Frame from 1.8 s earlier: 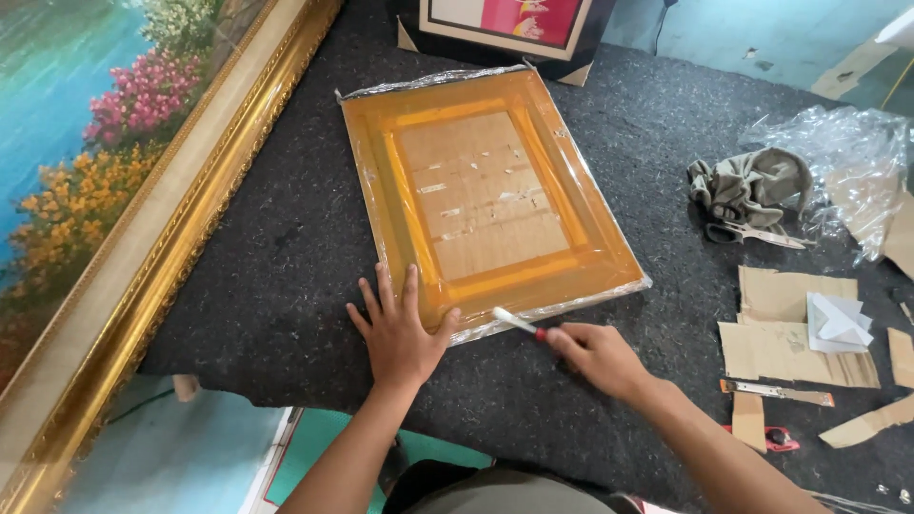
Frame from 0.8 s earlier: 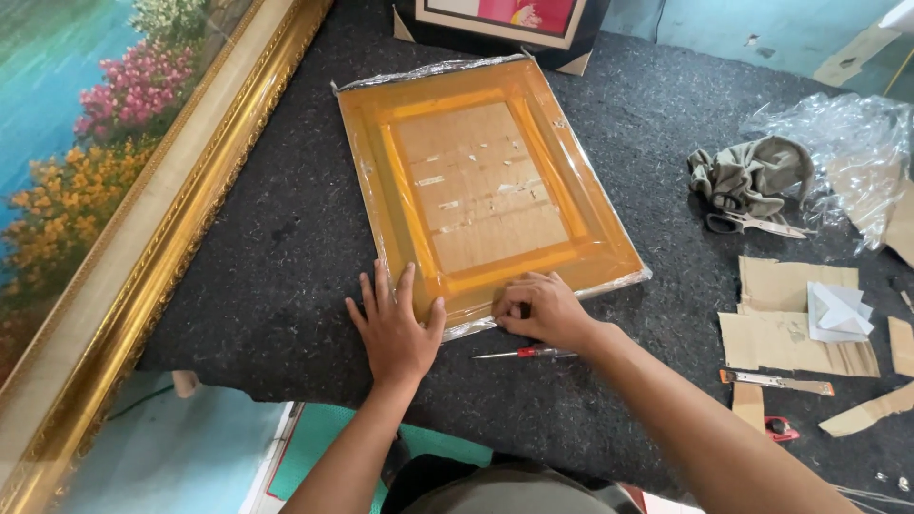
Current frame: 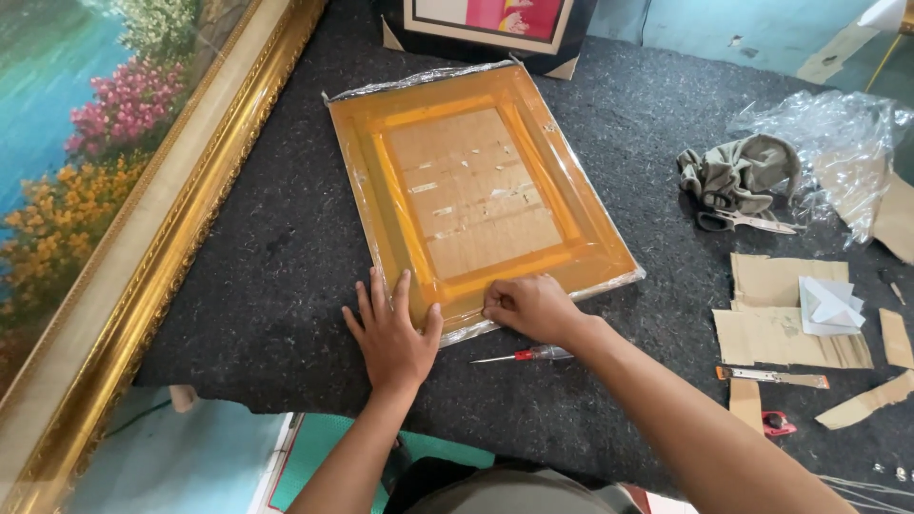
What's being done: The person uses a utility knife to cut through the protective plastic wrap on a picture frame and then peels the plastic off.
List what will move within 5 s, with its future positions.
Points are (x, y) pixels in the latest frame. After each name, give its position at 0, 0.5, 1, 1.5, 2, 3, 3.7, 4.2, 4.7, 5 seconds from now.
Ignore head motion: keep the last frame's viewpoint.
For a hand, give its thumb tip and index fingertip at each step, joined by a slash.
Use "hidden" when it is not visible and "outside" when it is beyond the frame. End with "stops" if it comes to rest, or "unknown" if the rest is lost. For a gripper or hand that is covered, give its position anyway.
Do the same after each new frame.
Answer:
screwdriver with red and clear handle: (524, 356) (524, 356) (524, 356) (524, 356) (524, 356) (524, 356) (524, 356) (524, 356) (536, 360) (569, 323)
left hand: (436, 308)/(406, 274) (435, 309)/(406, 275) (436, 308)/(406, 274) (436, 308)/(405, 273) (435, 308)/(405, 273) (417, 309)/(393, 276) unknown
right hand: (485, 318)/(493, 308) (486, 320)/(494, 310) (490, 312)/(499, 313) (486, 318)/(498, 314) (505, 308)/(507, 306) (827, 343)/(815, 349) (824, 329)/(817, 322) (653, 337)/(649, 330) (554, 367)/(542, 352) (585, 331)/(566, 321)

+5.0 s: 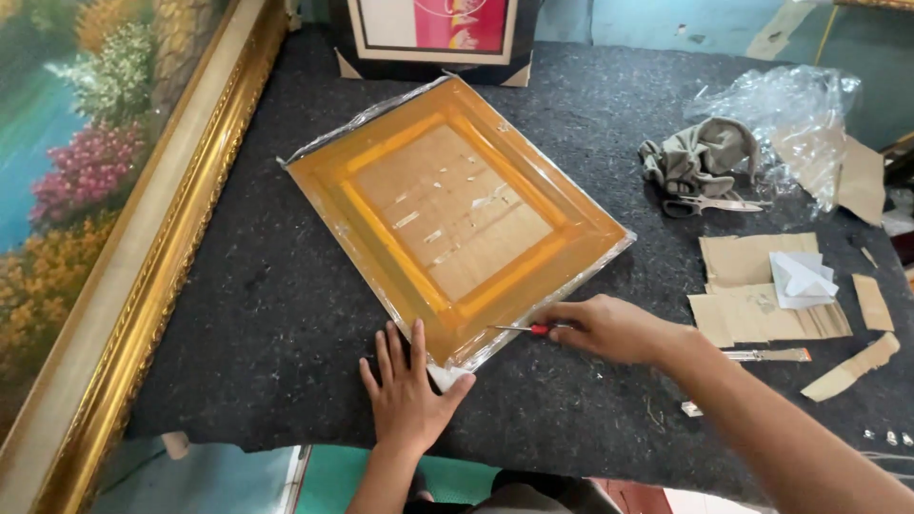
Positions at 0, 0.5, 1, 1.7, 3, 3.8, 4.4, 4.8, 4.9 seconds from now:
screwdriver with red and clear handle: (540, 330) (548, 325) (546, 320) (541, 316) (541, 358) (542, 372) stops
right hand: (554, 336)/(537, 327) (557, 330)/(539, 326) (552, 318)/(540, 324) (546, 316)/(537, 317) (530, 353)/(541, 357) (504, 342)/(496, 340) (491, 336)/(495, 336) (501, 338)/(496, 339) (494, 332)/(494, 335)

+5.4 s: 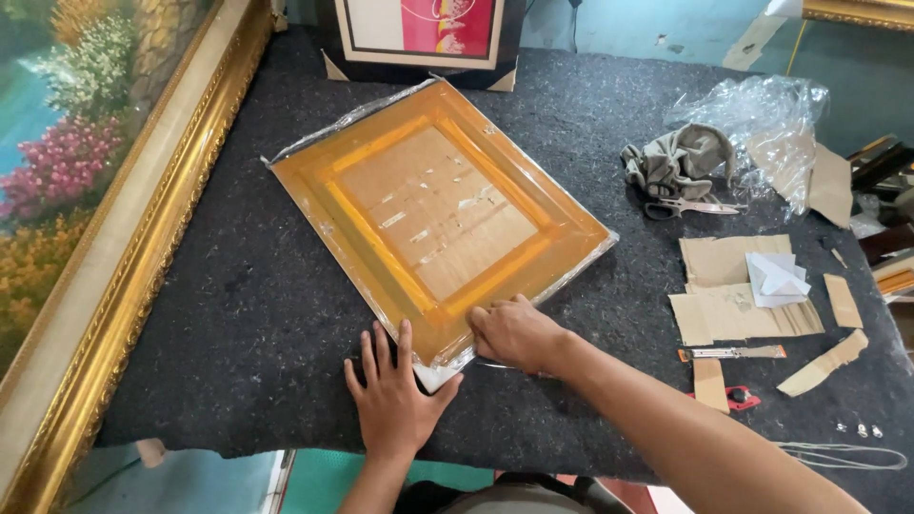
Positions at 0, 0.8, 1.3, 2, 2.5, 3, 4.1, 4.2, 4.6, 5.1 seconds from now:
screwdriver with red and clear handle: (528, 370) (528, 370) (528, 370) (528, 370) (528, 370) (518, 343) (507, 339) (511, 344) (515, 356) (563, 331)
right hand: (474, 335)/(486, 333) (612, 338)/(612, 340) (740, 331)/(743, 336) (775, 289)/(765, 287) (623, 324)/(625, 317) (533, 351)/(517, 344) (518, 343)/(490, 332) (517, 355)/(499, 337) (504, 359)/(542, 372) (564, 322)/(568, 361)

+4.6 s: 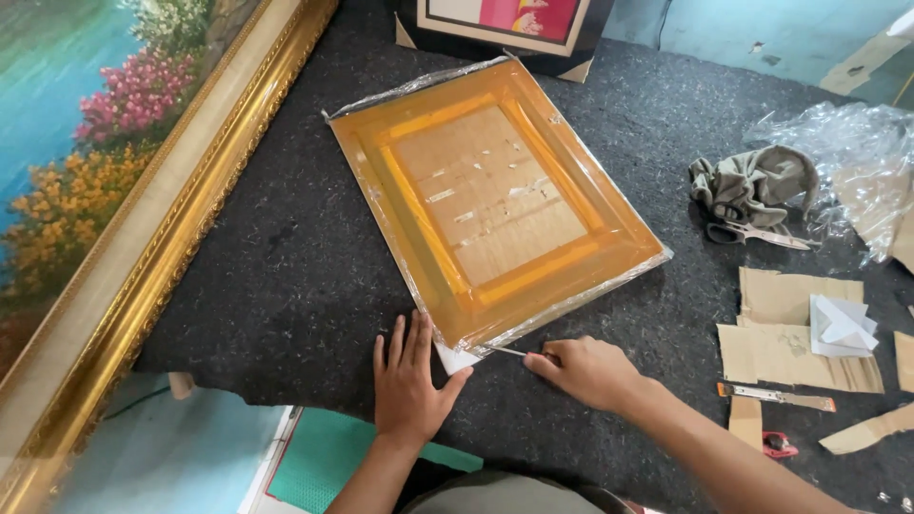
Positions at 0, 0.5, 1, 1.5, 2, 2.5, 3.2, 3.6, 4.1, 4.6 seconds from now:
plastic-wrapped picture frame with orange-taped back: (488, 194) (488, 194) (551, 223) (511, 229) (495, 224) (494, 211) stops
screwdriver with red and clear handle: (540, 358) (595, 342) (687, 381) (688, 349) (687, 307) (696, 308) stops
left hand: (471, 368)/(427, 315) (503, 384)/(464, 321) (597, 380)/(619, 355) (505, 294)/(481, 253) (494, 289)/(468, 245) (477, 284)/(475, 250) (480, 284)/(478, 251) (471, 283)/(469, 260) (460, 279)/(454, 251) (516, 292)/(498, 264)
right hand: (527, 359)/(563, 379) (596, 333)/(594, 374) (635, 398)/(663, 386) (646, 365)/(658, 358) (663, 341)/(683, 313) (638, 302)/(641, 308) (662, 291)/(658, 308) (778, 316)/(777, 319) (834, 337)/(812, 335) (720, 341)/(713, 331)

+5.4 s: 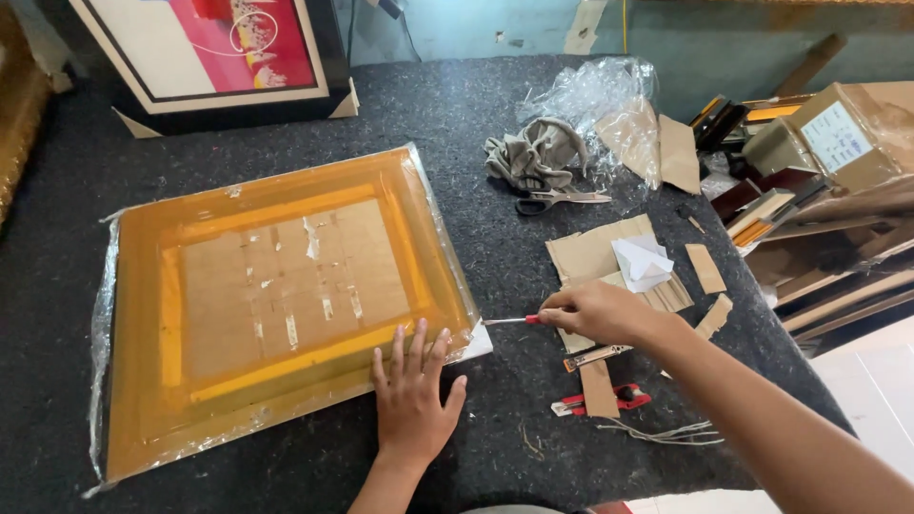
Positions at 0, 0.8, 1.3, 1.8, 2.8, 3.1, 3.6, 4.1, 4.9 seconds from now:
screwdriver with red and clear handle: (534, 318) (521, 334) (515, 342) (518, 328) (522, 303) (506, 317) stops
left hand: (463, 378)/(447, 332) (444, 372)/(418, 328) stops
right hand: (539, 315)/(544, 322) (528, 333)/(541, 344) (524, 329)/(532, 367) (521, 333)/(538, 322) (526, 326)/(520, 327) (487, 327)/(478, 308) (469, 326)/(476, 326) (463, 326)/(467, 321) (467, 336)/(469, 327)

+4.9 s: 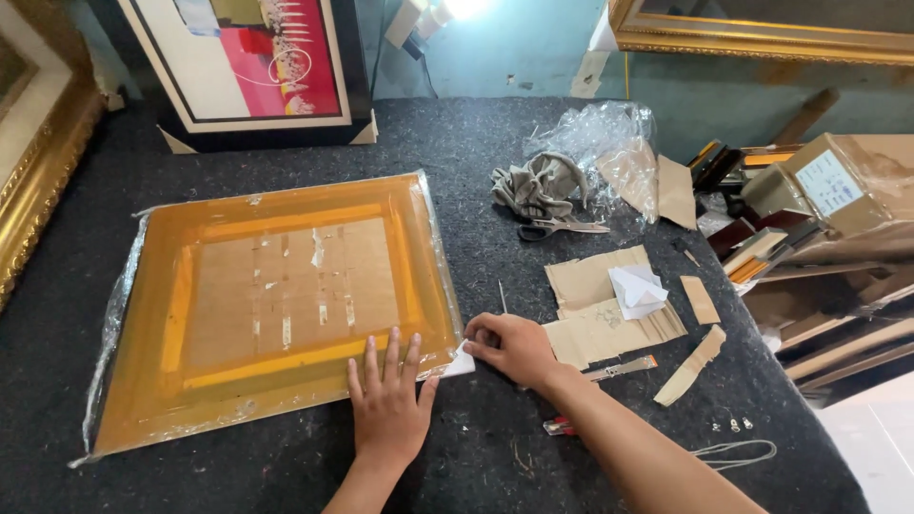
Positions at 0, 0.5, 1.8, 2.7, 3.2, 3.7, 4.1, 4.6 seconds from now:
right hand: (466, 346)/(469, 339) (460, 341)/(467, 338) (466, 342)/(473, 342) (498, 297)/(499, 311) (609, 314)/(610, 319) (624, 325)/(618, 323) (618, 329)/(619, 339) (615, 329)/(626, 352)

